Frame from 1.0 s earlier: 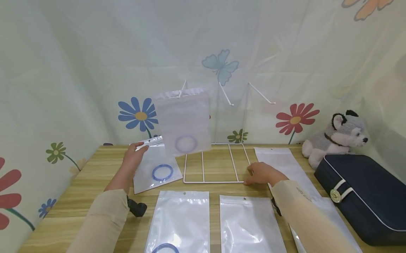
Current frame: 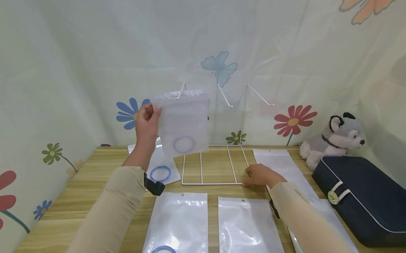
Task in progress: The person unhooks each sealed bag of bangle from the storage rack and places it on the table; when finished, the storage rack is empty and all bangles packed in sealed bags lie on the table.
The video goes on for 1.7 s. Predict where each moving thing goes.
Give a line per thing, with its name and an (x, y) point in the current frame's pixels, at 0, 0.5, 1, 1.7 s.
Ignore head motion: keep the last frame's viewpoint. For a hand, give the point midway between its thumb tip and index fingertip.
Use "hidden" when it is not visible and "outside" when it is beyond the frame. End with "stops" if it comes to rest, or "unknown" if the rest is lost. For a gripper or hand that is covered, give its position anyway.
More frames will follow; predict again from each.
white sealed bag with purple bangle: (183, 124) (176, 124) (177, 132) (154, 146)
left hand: (156, 106) (154, 103) (148, 103) (119, 117)

